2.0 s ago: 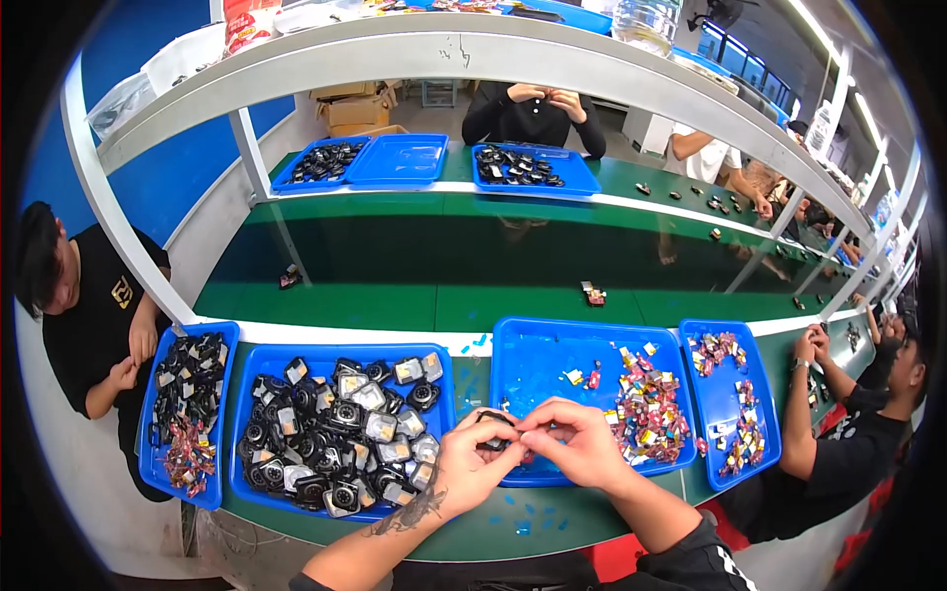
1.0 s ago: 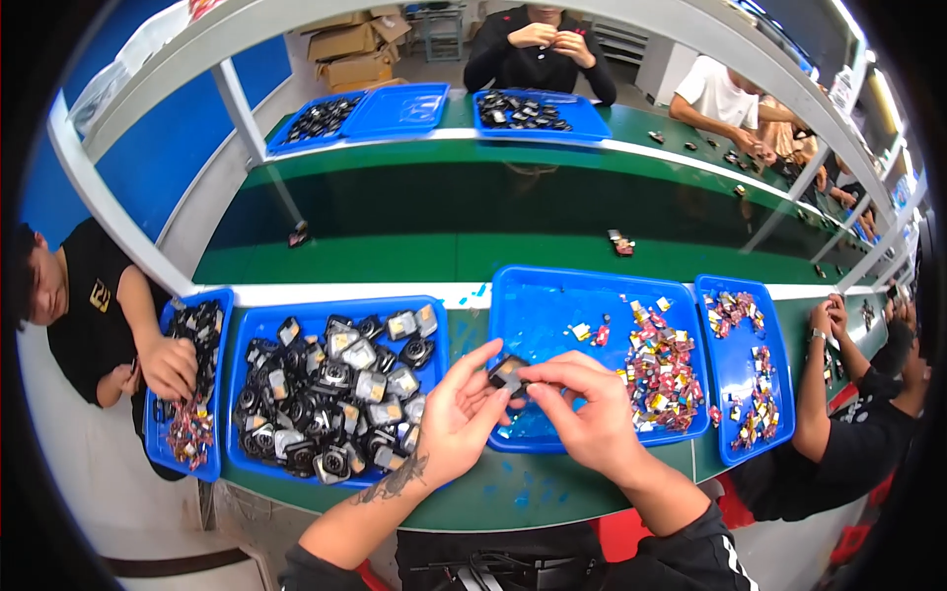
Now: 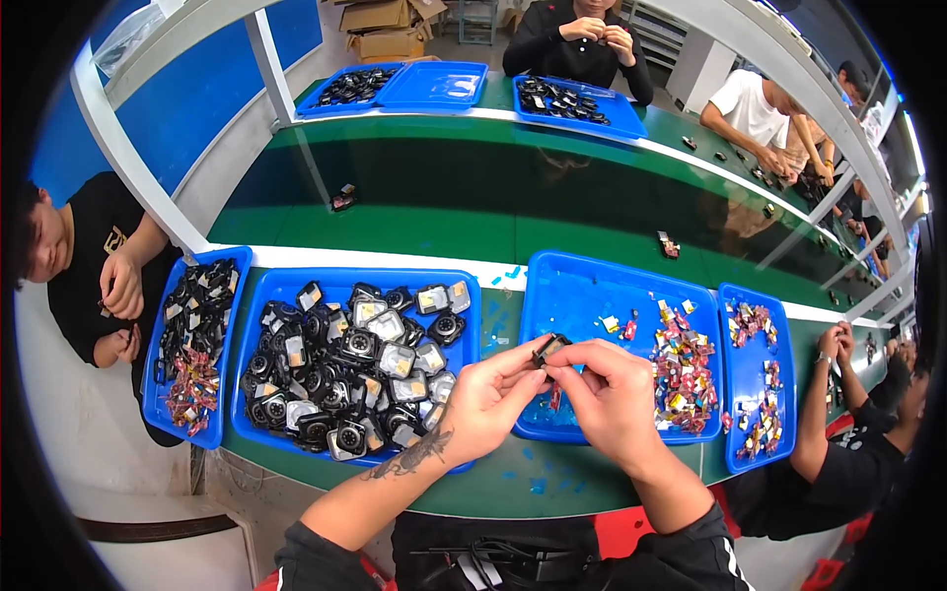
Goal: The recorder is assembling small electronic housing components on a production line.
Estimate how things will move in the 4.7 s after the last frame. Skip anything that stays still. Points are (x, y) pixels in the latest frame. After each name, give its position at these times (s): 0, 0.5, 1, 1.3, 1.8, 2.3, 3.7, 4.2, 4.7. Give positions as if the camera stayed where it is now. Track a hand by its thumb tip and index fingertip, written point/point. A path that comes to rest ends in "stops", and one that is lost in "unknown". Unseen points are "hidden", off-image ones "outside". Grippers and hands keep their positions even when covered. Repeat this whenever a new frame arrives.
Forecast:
black square housing: (550, 350) (564, 367) (537, 340) (541, 353) (550, 361) (550, 364) (544, 355) (576, 330) (618, 230)
red circuit board with battery: (553, 396) (561, 404) (550, 367) (556, 383) (534, 368) (534, 381) (522, 365) (569, 346) (605, 229)
left hand: (540, 379)/(547, 336) (540, 385)/(554, 347) (519, 366)/(538, 333) (533, 382)/(553, 360) (542, 382)/(552, 370) (542, 395)/(548, 376) (534, 378)/(528, 342) (522, 372)/(503, 307) (453, 354)/(447, 328)
right hand: (561, 370)/(558, 361) (556, 379)/(588, 378) (559, 376)/(567, 359) (565, 382)/(563, 366) (569, 376)/(564, 362) (559, 386)/(556, 368) (546, 372)/(542, 346) (578, 325)/(569, 310) (618, 233)/(626, 224)

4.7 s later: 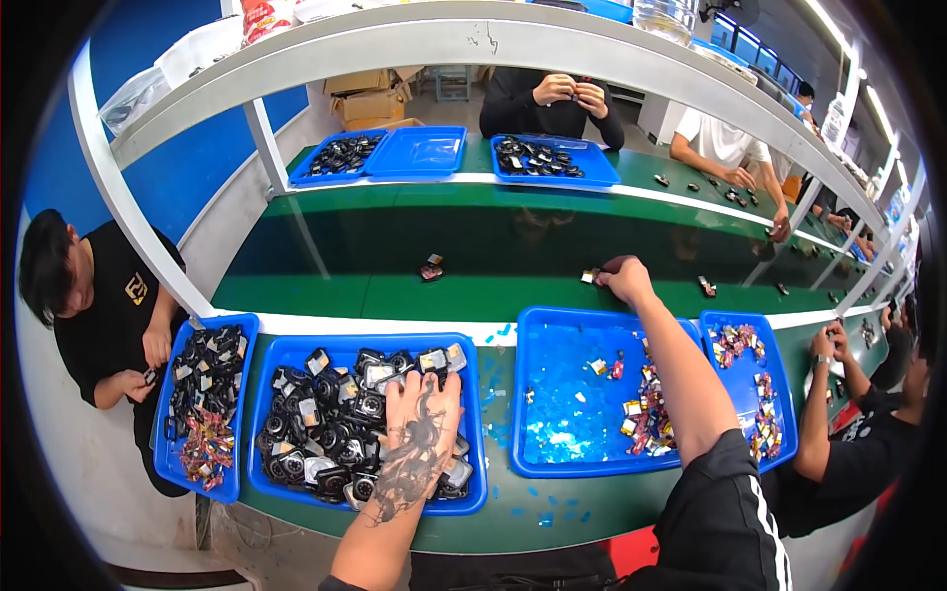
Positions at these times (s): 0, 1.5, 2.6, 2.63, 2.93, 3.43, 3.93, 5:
black square housing: (601, 276) (707, 285) stops
red circuit board with battery: (589, 276) (700, 281) stops
black square housing: hidden (489, 247) (484, 346) (482, 347) (494, 369) (490, 379) (542, 403) (524, 392)
red circuit board with battery: hidden hidden (638, 409) (637, 409) (607, 421) (608, 414) (572, 432) (538, 468)
left hand: (457, 406)/(449, 383) (484, 250)/(490, 243) (492, 337)/(492, 327) (488, 342)/(488, 331) (491, 358)/(495, 341) (492, 377)/(491, 365) (571, 449)/(570, 425) (530, 405)/(538, 373)
right hand: (601, 279)/(609, 268) (635, 392)/(646, 366) (615, 407)/(619, 393) (613, 408)/(617, 394) (610, 409)/(614, 399) (612, 409)/(617, 399) (585, 435)/(589, 423) (556, 462)/(559, 455)

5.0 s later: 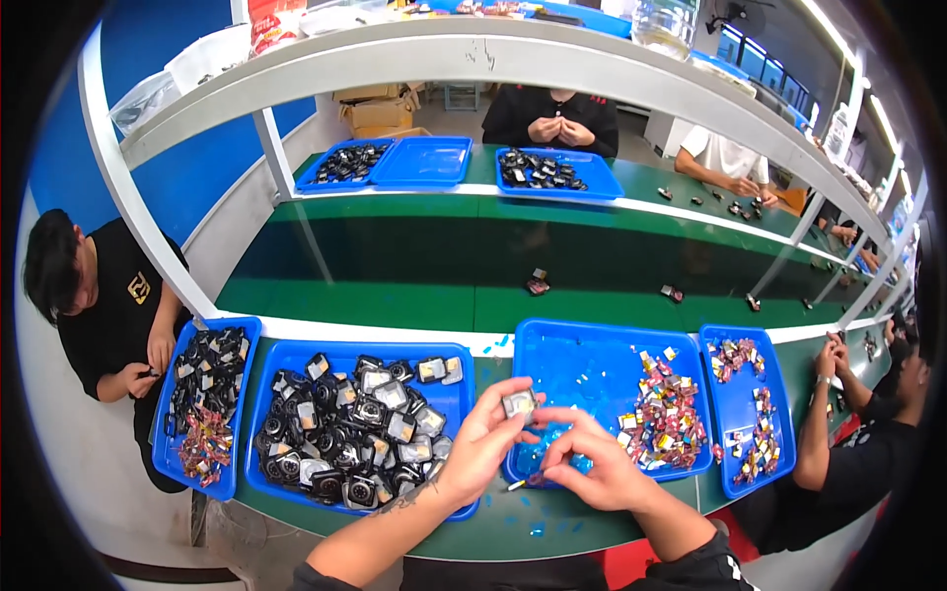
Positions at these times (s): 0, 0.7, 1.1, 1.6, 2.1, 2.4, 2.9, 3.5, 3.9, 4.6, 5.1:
black square housing: (518, 405) (530, 416) (529, 436) (528, 429) (534, 435) (511, 421) (505, 402) (505, 410) (517, 398) (543, 401) (541, 404)
red circuit board with battery: (530, 480) (561, 438) (561, 454) (555, 449) (562, 449) (542, 431) (553, 434) (554, 455) (525, 418) (549, 436) (549, 439)
left hand: (523, 418)/(533, 387) (550, 448)/(547, 436) (548, 459)/(549, 450) (547, 456)/(545, 446) (549, 453)/(550, 444) (542, 439)/(540, 430) (525, 419)/(533, 392) (508, 403)/(501, 375) (515, 408)/(518, 387) (531, 418)/(541, 388) (528, 424)/(540, 394)
right hand: (548, 475)/(551, 467) (569, 438)/(566, 433) (569, 448)/(564, 453) (563, 451)/(560, 446) (571, 418)/(572, 412) (562, 432)/(556, 410) (569, 425)/(563, 416) (569, 425)/(563, 415) (527, 424)/(530, 412) (546, 415)/(548, 408) (544, 419)/(545, 412)

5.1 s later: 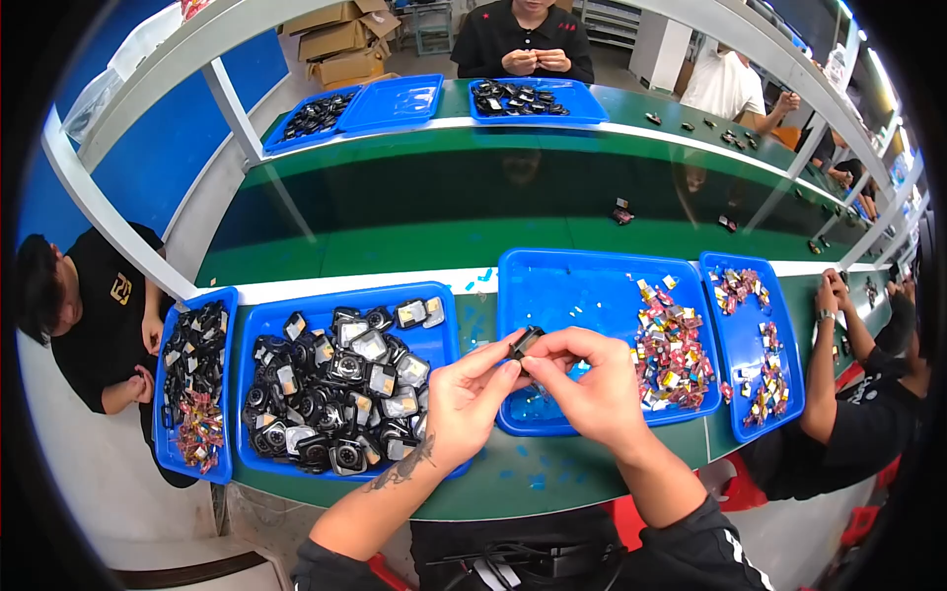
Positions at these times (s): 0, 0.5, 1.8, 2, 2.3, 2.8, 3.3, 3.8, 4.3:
black square housing: (527, 343) (541, 348) (525, 347) (516, 346) (520, 370) (506, 368) (466, 362) (558, 218) (587, 224)
red circuit board with battery: (539, 381) hidden (538, 371) (531, 368) (525, 370) (516, 350) (469, 361) (563, 221) (595, 217)
left hand: (514, 366)/(525, 331) (512, 363)/(522, 332) (523, 386)/(529, 352) (520, 379)/(526, 348) (524, 376)/(538, 362) (530, 380)/(535, 348) (520, 371)/(506, 320) (426, 340)/(421, 311) (439, 334)/(423, 324)
right hand: (531, 359)/(532, 351) (529, 359)/(557, 359) (550, 366)/(554, 357) (551, 369)/(554, 363) (561, 368)/(563, 360) (552, 375)/(570, 349) (547, 356)/(557, 317) (567, 229)/(584, 208) (646, 311)/(650, 298)

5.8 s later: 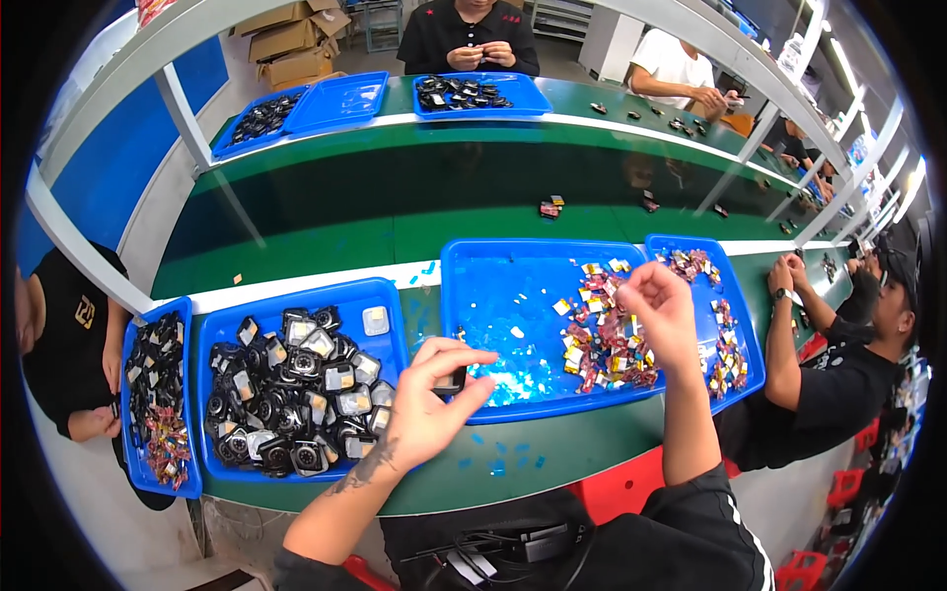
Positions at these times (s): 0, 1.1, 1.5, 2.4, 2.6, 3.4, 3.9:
black square housing: (448, 380) (451, 387) (452, 379) (481, 342) (466, 339) (476, 347) (482, 332)
red circuit board with battery: (617, 303) (487, 368) (490, 388) (502, 397) (496, 369) (481, 387) (493, 366)
left hand: (486, 384)/(491, 357) (496, 380)/(495, 379) (465, 357)/(478, 341) (477, 370)/(473, 330) (462, 355)/(469, 322) (477, 373)/(484, 337) (469, 356)/(466, 310)
right hand: (618, 291)/(625, 291) (506, 370)/(490, 354) (526, 348)/(528, 345) (497, 376)/(492, 370) (508, 363)/(507, 354) (493, 361)/(498, 355) (509, 367)/(513, 358)

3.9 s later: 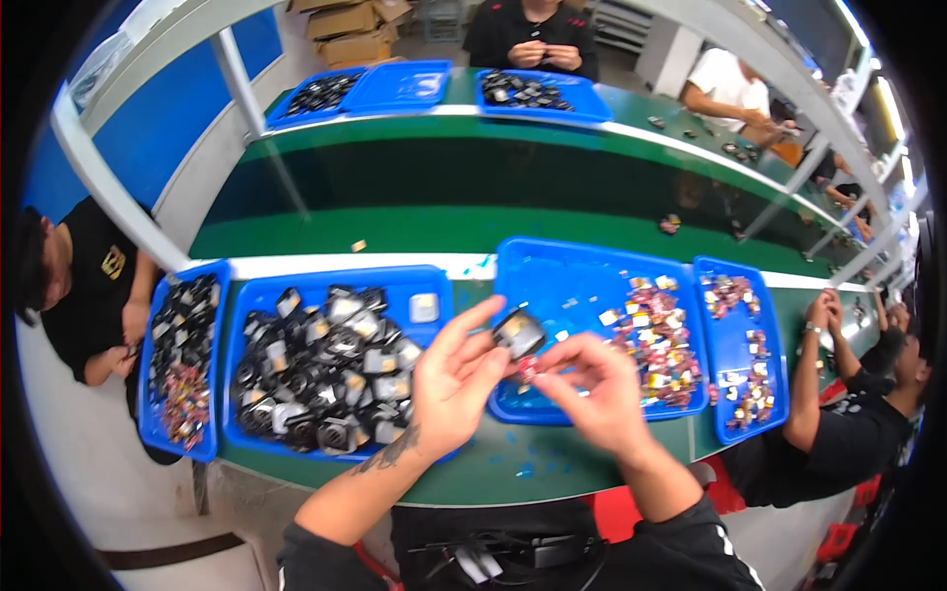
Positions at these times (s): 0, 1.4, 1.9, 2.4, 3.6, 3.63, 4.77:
black square housing: (519, 334) (515, 347) (519, 352) (550, 215) (576, 221) stops
red circuit board with battery: (525, 369) (531, 371) (516, 372) (541, 215) (588, 220) stops
left hand: (499, 357)/(500, 310) (513, 380)/(522, 344) (504, 369)/(484, 305) (426, 331)/(425, 320) (199, 337)/(199, 323) (183, 335)/(183, 323) (518, 356)/(524, 330)
right hand: (538, 372)/(542, 363) (534, 365)/(554, 363) (527, 360)/(541, 326) (552, 215)/(555, 204) (408, 368)/(400, 356) (424, 375)/(411, 368) (640, 346)/(637, 334)

